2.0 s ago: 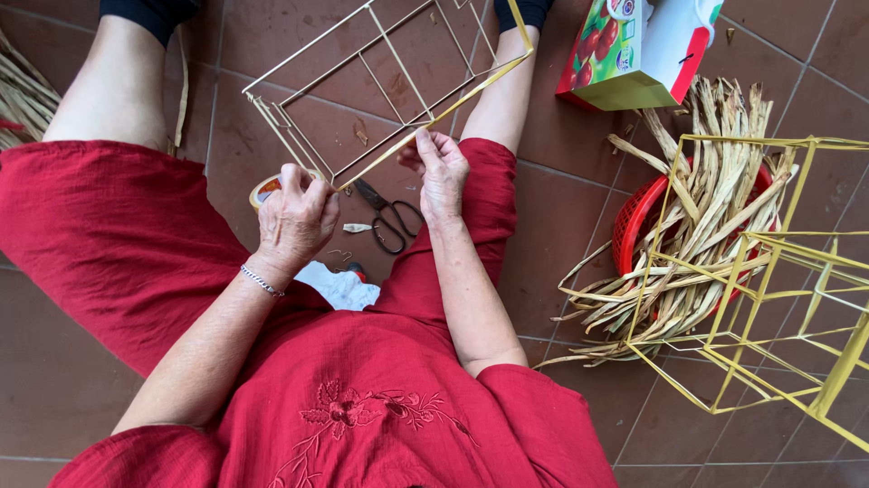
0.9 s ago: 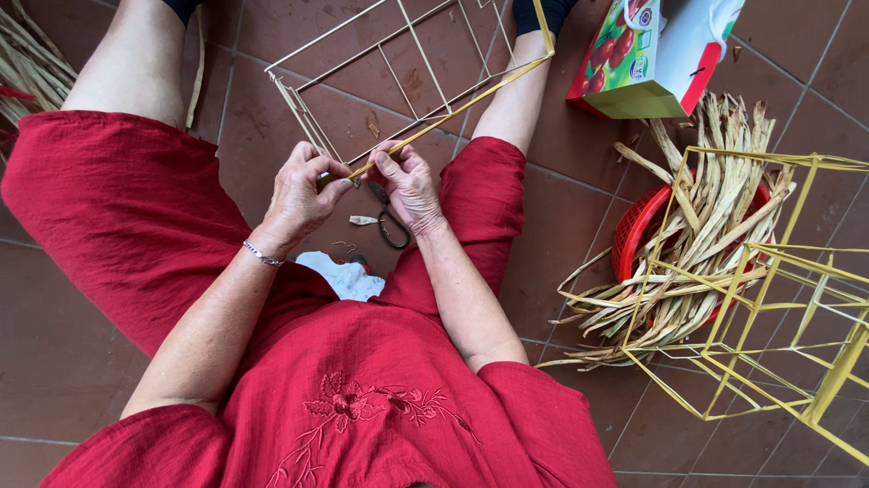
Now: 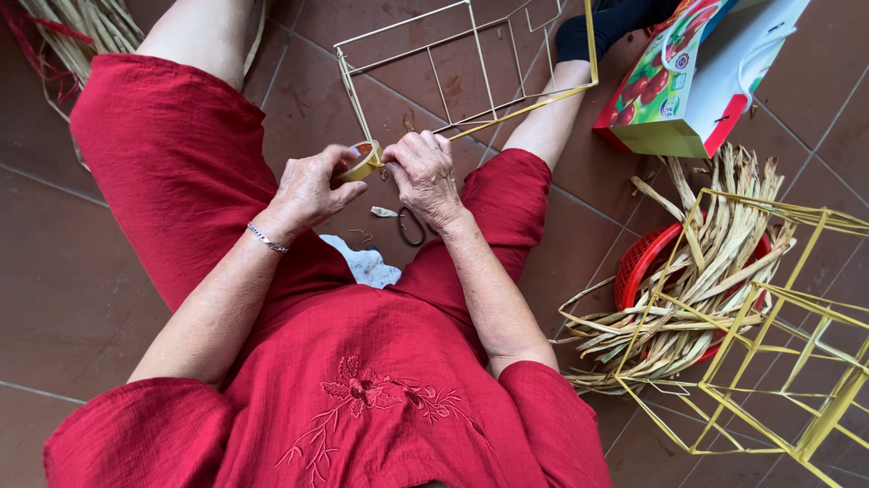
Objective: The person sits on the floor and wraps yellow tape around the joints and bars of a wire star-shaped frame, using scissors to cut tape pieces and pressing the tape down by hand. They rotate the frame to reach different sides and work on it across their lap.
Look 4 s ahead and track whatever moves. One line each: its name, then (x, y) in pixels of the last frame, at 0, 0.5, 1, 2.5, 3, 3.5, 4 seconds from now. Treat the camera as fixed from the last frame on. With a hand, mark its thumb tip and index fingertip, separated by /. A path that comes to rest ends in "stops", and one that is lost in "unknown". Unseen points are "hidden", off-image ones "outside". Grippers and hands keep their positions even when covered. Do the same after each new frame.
cream wire box frame: (462, 68) (462, 68) (460, 59) (411, 62) (414, 60) (418, 60) (421, 57)
roll of yellow tape: (356, 161) (356, 176) (347, 165) (360, 161) (223, 106) (232, 98) (254, 93)
left hand: (362, 185)/(352, 157) (363, 170)/(353, 170) (366, 159)/(354, 168) (376, 148)/(368, 148) (278, 119)/(251, 111) (285, 113)/(249, 100) (294, 106)/(289, 79)
right hand: (388, 165)/(388, 159) (390, 161)/(392, 158) (369, 151)/(387, 154) (496, 152)/(509, 142) (499, 148)/(512, 141) (501, 151)/(515, 145) (500, 148)/(519, 142)

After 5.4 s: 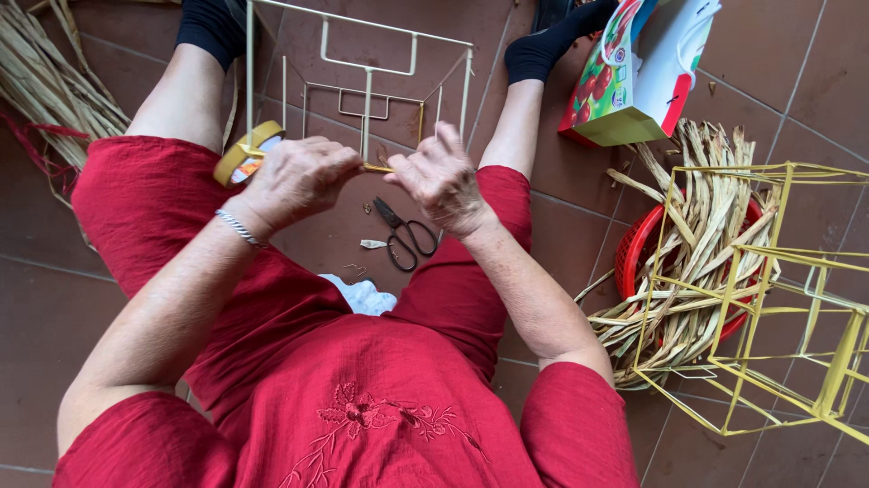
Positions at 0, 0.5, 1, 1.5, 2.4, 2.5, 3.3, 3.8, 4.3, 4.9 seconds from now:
roll of yellow tape: (248, 155) (258, 34) stops
dark metal scissors: (402, 232) (402, 232) (395, 226) (392, 235) (438, 223) (433, 224) (420, 191) (420, 185) (424, 183) (436, 168)
left hand: (360, 172)/(354, 169) (281, 134)/(267, 135) (289, 132)/(302, 106) (404, 176)/(409, 178) (397, 169)/(391, 169) (395, 170)/(391, 169) (392, 182)/(382, 174) (397, 188)/(394, 177) (396, 179)/(391, 171) (396, 172)/(385, 164)
right hand: (387, 178)/(395, 158) (449, 176)/(443, 179) (388, 242)/(392, 226) (385, 243)/(389, 211) (474, 246)/(398, 246) (469, 242)/(391, 249) (449, 213)/(365, 219) (429, 206)/(388, 255) (417, 208)/(378, 244) (431, 209)/(380, 220)

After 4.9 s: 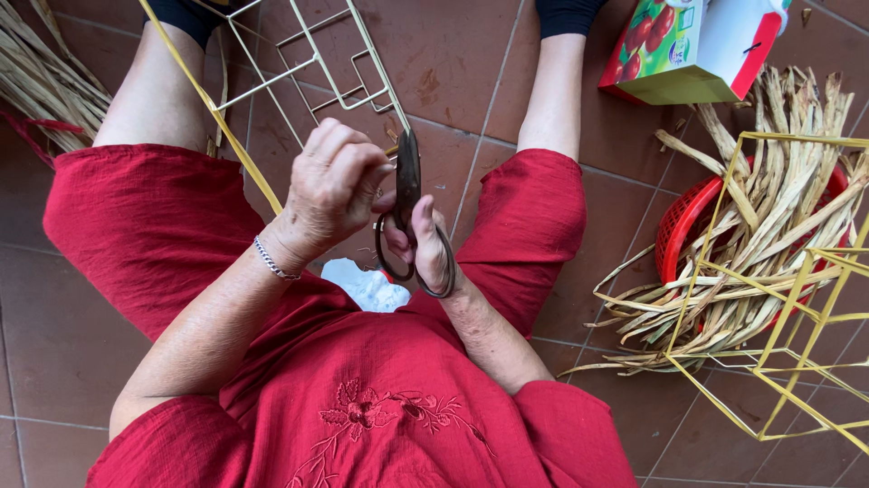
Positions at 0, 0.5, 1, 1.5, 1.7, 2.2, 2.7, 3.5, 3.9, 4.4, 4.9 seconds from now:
cream wire box frame: (315, 81) (315, 81) (315, 81) (315, 81) (315, 81) (315, 81) (315, 81) (315, 81) (315, 81) (309, 78) (339, 60)
roll of yellow tape: (204, 3) (204, 3) (204, 3) (204, 3) (204, 3) (204, 3) (204, 3) (204, 3) (204, 3) (204, 3) (264, 106)
dark metal scissors: (410, 210) (447, 180) stops
left hand: (391, 164)/(376, 158) (226, 114)/(205, 119) (411, 166)/(412, 148) (406, 152)/(407, 146) (409, 151)/(408, 147) (406, 152)/(409, 145) (395, 161)/(407, 142) (404, 165)/(411, 150) (408, 160)/(412, 133) (386, 147)/(397, 131) (224, 107)/(217, 91)
right hand: (436, 202)/(382, 212) (427, 168)/(443, 154) (436, 182)/(460, 166) (427, 154)/(428, 154) (426, 177)/(423, 164) (420, 167)/(421, 166) (419, 166)/(414, 167) (419, 162)/(423, 162) (428, 160)/(426, 164) (396, 172)/(384, 163) (509, 103)/(495, 112)

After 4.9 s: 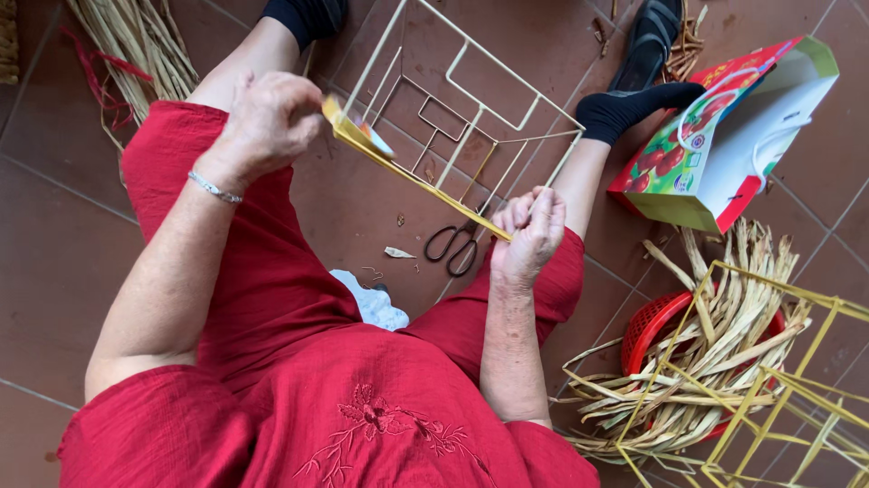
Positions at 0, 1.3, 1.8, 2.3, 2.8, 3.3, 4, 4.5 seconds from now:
cream wire box frame: (455, 122) (445, 129) (455, 130) (447, 83) (439, 115) (438, 123) (446, 124) (447, 120)
roll of yellow tape: (356, 130) (269, 166) (326, 173) (424, 151) (504, 187) (458, 198) (289, 179) (292, 168)
left hand: (317, 119)/(319, 106) (317, 173)/(308, 155) (363, 175)/(348, 163) (412, 171)/(418, 154) (481, 179)/(483, 181) (448, 196)/(445, 201) (322, 184)/(301, 183) (329, 173)/(297, 166)
right hand: (553, 192)/(539, 194) (373, 166)/(379, 165) (365, 167)/(389, 163) (560, 135)/(561, 159) (568, 166)/(567, 182) (550, 179)/(549, 183) (556, 179)/(555, 181) (556, 178)/(557, 182)

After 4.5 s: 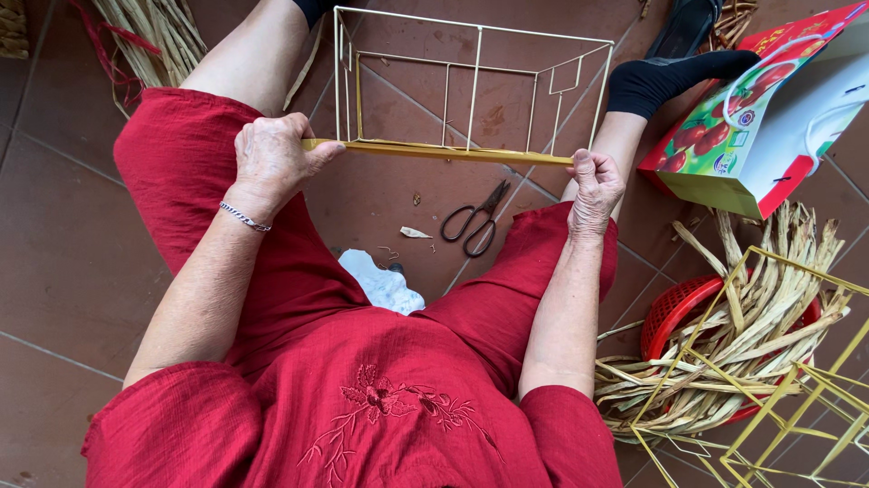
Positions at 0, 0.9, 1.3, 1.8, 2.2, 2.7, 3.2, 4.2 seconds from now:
cream wire box frame: (464, 88) (477, 99) (472, 95) (476, 92) (480, 99) stops
roll of yellow tape: (299, 145) (322, 175) (317, 180) (319, 183) (327, 186) (330, 185) (338, 189) (330, 190)
left hand: (338, 148)/(305, 141) (378, 187)/(381, 188) (388, 188)/(387, 181) (392, 194)/(383, 184) (402, 199)/(391, 191) (404, 197)/(392, 188) (412, 201)/(400, 190) (404, 192)/(394, 189)
right hand: (583, 151)/(583, 156) (600, 124)/(616, 128) (535, 136)/(557, 127) (504, 148)/(511, 148) (496, 151)/(487, 160) (437, 170)/(436, 162) (429, 155)/(440, 149) (523, 136)/(530, 128)

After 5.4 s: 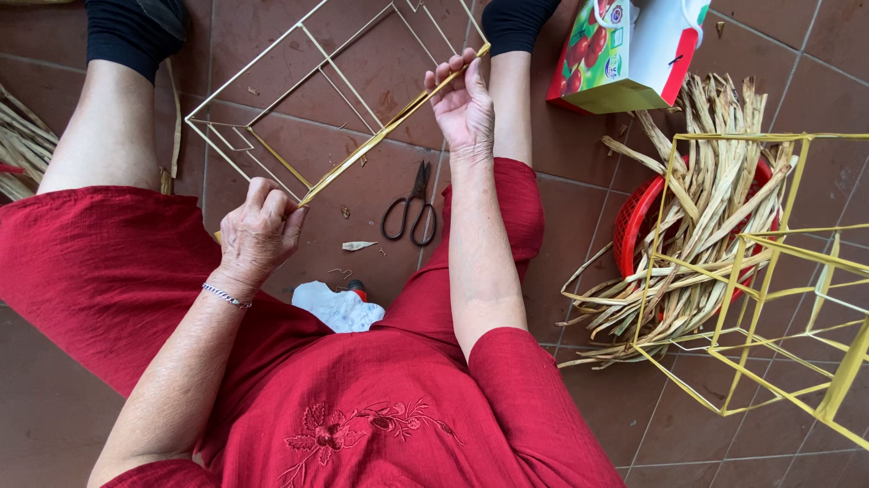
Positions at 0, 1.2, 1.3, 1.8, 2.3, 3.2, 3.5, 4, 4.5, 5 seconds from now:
cream wire box frame: (337, 88) (344, 78) (344, 79) (343, 73) (348, 69) (314, 45) (257, 43) (299, 68) (306, 63) (299, 70)
roll of yellow tape: (221, 236) (233, 231) (232, 231) (237, 227) (278, 206) (238, 153) (283, 96) (334, 159) (165, 180) (128, 151)
left hand: (303, 211)/(289, 211) (315, 202)/(297, 200) (315, 202)/(296, 201) (318, 199)/(297, 199) (297, 209)/(281, 191) (232, 171)/(241, 170) (243, 105)/(280, 97) (305, 158)/(308, 162) (174, 160)/(154, 166) (196, 146)/(145, 146)
right hand: (480, 44)/(468, 30) (380, 128)/(365, 120) (379, 128)/(366, 125) (336, 160)/(333, 151) (335, 158)/(346, 168) (294, 88)/(299, 92) (381, 32)/(379, 30) (414, 113)/(425, 100) (417, 103)/(427, 92) (421, 106)/(431, 94)

